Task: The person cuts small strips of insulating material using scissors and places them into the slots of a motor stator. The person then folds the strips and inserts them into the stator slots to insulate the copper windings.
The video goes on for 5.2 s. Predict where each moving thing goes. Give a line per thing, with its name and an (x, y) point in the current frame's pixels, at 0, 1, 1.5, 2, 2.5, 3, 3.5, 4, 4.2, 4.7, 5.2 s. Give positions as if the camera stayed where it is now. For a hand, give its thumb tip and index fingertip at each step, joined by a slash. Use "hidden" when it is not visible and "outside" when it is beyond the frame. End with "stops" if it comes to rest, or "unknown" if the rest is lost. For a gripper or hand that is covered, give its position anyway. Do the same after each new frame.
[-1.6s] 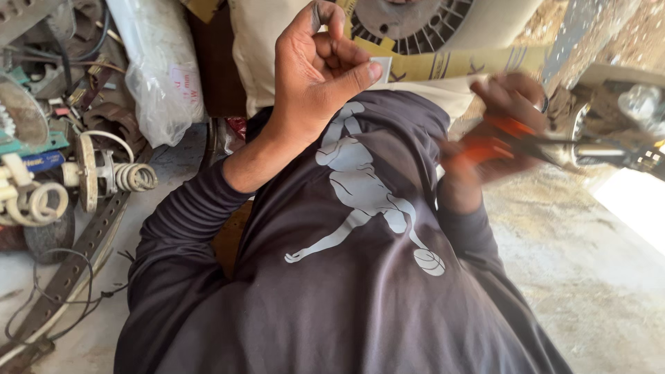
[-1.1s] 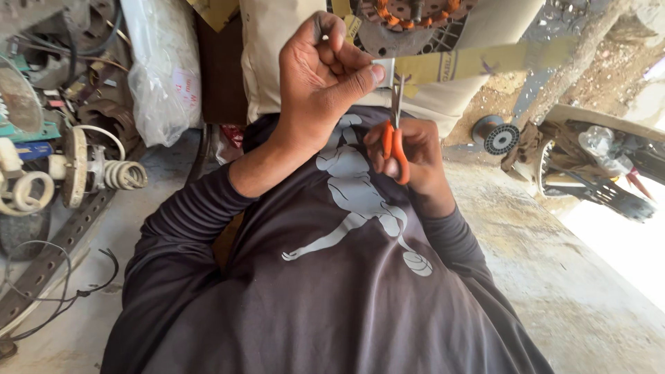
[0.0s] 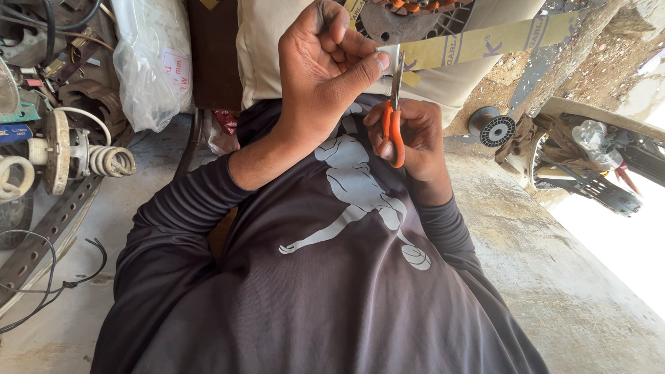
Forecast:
orange-handled scissors: (394, 112) (398, 102) (435, 21) (469, 46) (462, 73) (405, 105) (405, 106) (407, 108) (407, 106) (503, 128) (395, 128)
long yellow insulation strip: (486, 43) (442, 19) (402, 27) (413, 64) (424, 97) (450, 84) (486, 66) (493, 57) (492, 58) (472, 58) (482, 37)
small white insulation piece: (388, 58) (379, 63) (371, 58) (363, 54) (378, 71) (385, 74) (394, 80) (397, 80) (397, 80) (394, 71) (387, 59)
left hand: (382, 57)/(345, 42) (373, 60)/(341, 45) (331, 30)/(341, 9) (360, 46)/(350, 1) (378, 64)/(374, 16) (385, 71)/(371, 19) (389, 83)/(382, 24) (392, 80)/(382, 32) (392, 75)/(389, 29) (395, 75)/(380, 24) (385, 64)/(340, 29)
right hand: (378, 150)/(372, 123) (385, 136)/(386, 126) (438, 36)/(446, 15) (449, 59)/(465, 50) (455, 110)/(453, 81) (397, 99)/(414, 80) (391, 87)/(411, 76) (393, 95)/(415, 81) (397, 92)/(416, 81) (437, 123)/(485, 95) (389, 163)/(372, 132)

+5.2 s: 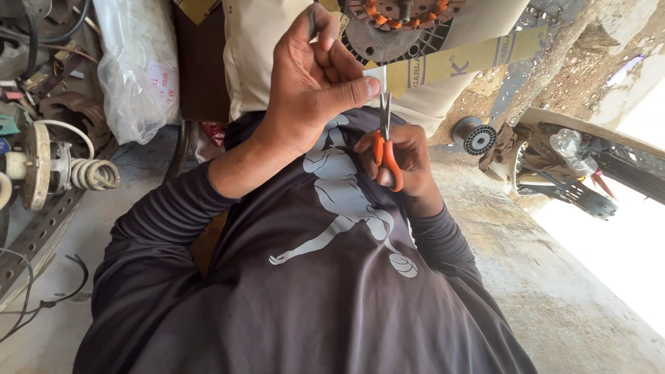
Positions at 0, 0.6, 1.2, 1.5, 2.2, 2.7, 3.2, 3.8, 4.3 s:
orange-handled scissors: (384, 143) (386, 135) (386, 136) (386, 135) (382, 135) (407, 119) (395, 100) (407, 87) (444, 91)
long yellow insulation strip: (465, 59) (465, 67) (461, 69) (458, 66) (442, 74) (418, 85) hidden hidden (411, 112)
small white insulation piece: (375, 79) (376, 88) (376, 86) (375, 85) (369, 94) (346, 68) (343, 64) (341, 60) (382, 96)
left hand: (374, 84)/(329, 51) (374, 92)/(331, 61) (375, 91)/(331, 65) (373, 89)/(331, 63) (371, 98)/(329, 69) (350, 65)/(326, 56) (319, 34)/outside (340, 65)/(338, 30) (379, 95)/(378, 71)
right hand: (379, 178)/(362, 148) (379, 172)/(364, 144) (379, 171)/(363, 145) (377, 170)/(365, 145) (377, 170)/(366, 151) (388, 128)/(393, 123) (399, 110)/(401, 86) (406, 96)/(416, 80) (429, 119)/(437, 96)

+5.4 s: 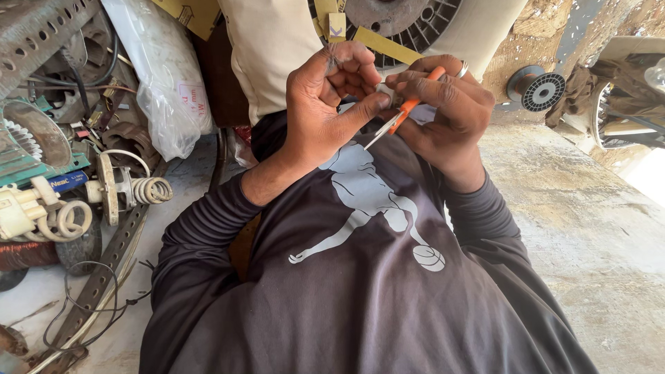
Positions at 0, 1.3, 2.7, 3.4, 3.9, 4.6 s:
orange-handled scissors: (405, 109) (415, 146) (380, 125) (380, 125) (410, 107) (420, 53)
long yellow insulation strip: hidden (447, 63) (443, 45) (431, 55) (410, 31) (385, 42)
small white insulation piece: (384, 93) (366, 78) (360, 74) (359, 89) (329, 55) (352, 72)
left hand: (385, 100)/(373, 61) (365, 75)/(326, 76) (357, 74)/(315, 80) (359, 87)/(315, 92) (332, 52)/(318, 32) (355, 70)/(346, 64)
right hand: (375, 102)/(404, 85) (395, 182)/(396, 144) (372, 167)/(366, 140) (375, 168)/(364, 143) (400, 125)/(399, 113) (420, 58)/(429, 38)

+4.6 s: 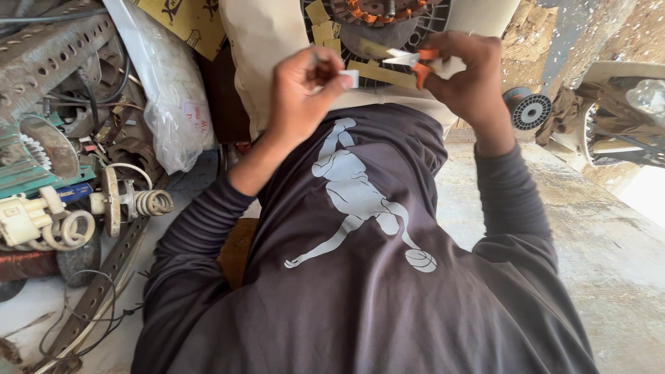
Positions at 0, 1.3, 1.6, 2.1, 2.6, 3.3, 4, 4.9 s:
orange-handled scissors: (414, 60) (382, 109) (395, 108) (404, 115) (410, 115) (411, 118) (384, 122) (373, 116)
long yellow insulation strip: (379, 50) hidden hidden hidden hidden hidden (426, 53) (415, 51)
small white insulation piece: (349, 78) hidden (376, 84) (380, 94) (382, 93) (385, 95) (361, 69) (354, 71)
left hand: (352, 76)/(343, 70) (374, 86)/(366, 77) (378, 90)/(367, 85) (370, 87)/(372, 82) (377, 95)/(370, 80) (382, 95)/(356, 79) (355, 69)/(313, 71) (349, 73)/(311, 83)
right hand: (414, 65)/(422, 47) (387, 99)/(392, 86) (369, 101)/(391, 83) (374, 107)/(402, 89) (372, 109)/(401, 90) (368, 102)/(400, 89) (377, 157)/(363, 131) (363, 152)/(356, 126)

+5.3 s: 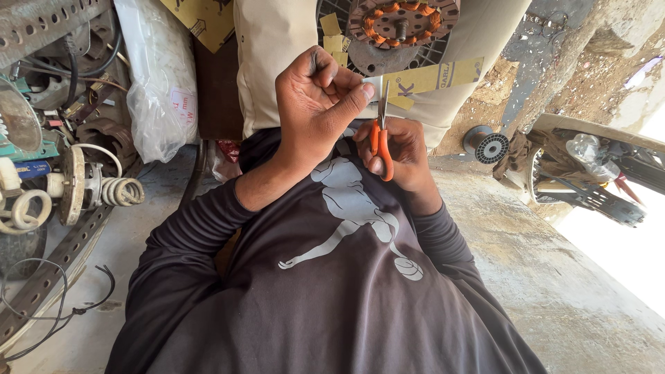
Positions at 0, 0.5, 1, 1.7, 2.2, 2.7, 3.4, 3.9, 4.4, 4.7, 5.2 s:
orange-handled scissors: (380, 131) (381, 130) (381, 128) (400, 80) (392, 74) (393, 76) (408, 122) (399, 139) (401, 130) (403, 132) (409, 134)
long yellow insulation strip: (432, 78) (429, 79) (426, 80) (376, 62) (375, 57) (382, 56) (412, 82) hidden hidden hidden hidden
small white insulation piece: (372, 87) (372, 89) (372, 92) (333, 55) (340, 55) (345, 62) (367, 98) (384, 105) (392, 106) (392, 104) (397, 109)
left hand: (366, 87)/(329, 87) (366, 88)/(330, 88) (367, 90)/(331, 88) (333, 59)/(337, 45) (338, 62)/(333, 21) (343, 60)/(330, 32) (363, 89)/(356, 76) (382, 103)/(370, 70) (386, 102)/(381, 67) (384, 108)/(380, 56) (390, 110)/(389, 60)
right hand: (369, 165)/(359, 138) (369, 164)/(366, 144) (370, 162)/(369, 148) (405, 93)/(416, 63) (391, 83)/(401, 65) (410, 85)/(413, 64) (409, 96)/(420, 100) (383, 122)/(403, 118) (380, 108)/(406, 107) (382, 116)/(409, 107) (386, 114)/(417, 111)

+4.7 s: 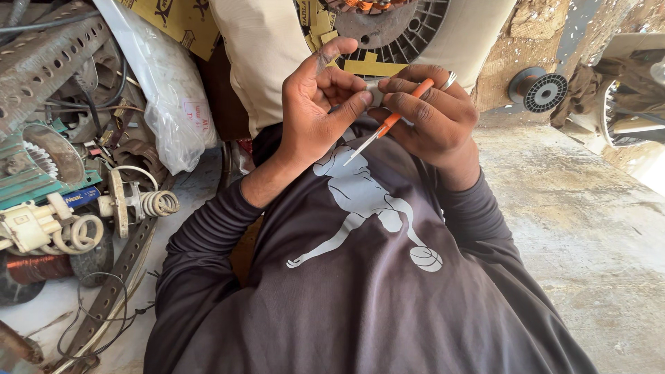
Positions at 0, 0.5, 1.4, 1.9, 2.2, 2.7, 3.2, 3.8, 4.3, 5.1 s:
orange-handled scissors: (389, 123) (395, 124) (397, 128) (441, 130) (451, 110) (380, 119) (379, 120) (377, 118) (376, 123) (417, 75)
long yellow insulation strip: hidden hidden hidden (404, 88) (410, 56) (411, 55) (412, 54) (404, 51) (401, 65) (376, 34)
small white insulation piece: (374, 93) (379, 97) (382, 104) (375, 92) (355, 76) (354, 76) (354, 76) (349, 77) (352, 89) (311, 58)
left hand: (369, 97)/(354, 42) (375, 99)/(363, 46) (382, 105)/(377, 49) (372, 89)/(336, 49) (349, 75)/(305, 48) (348, 74)/(305, 50) (348, 74)/(308, 56) (346, 75)/(304, 57) (348, 89)/(307, 73) (312, 60)/(306, 37)
right hand: (365, 108)/(389, 96) (368, 106)/(398, 98) (369, 116)/(394, 104) (399, 118)/(426, 83) (457, 131)/(444, 109) (367, 162)/(359, 130) (369, 161)/(358, 130) (367, 159)/(366, 138) (367, 161)/(362, 140) (389, 91)/(399, 70)

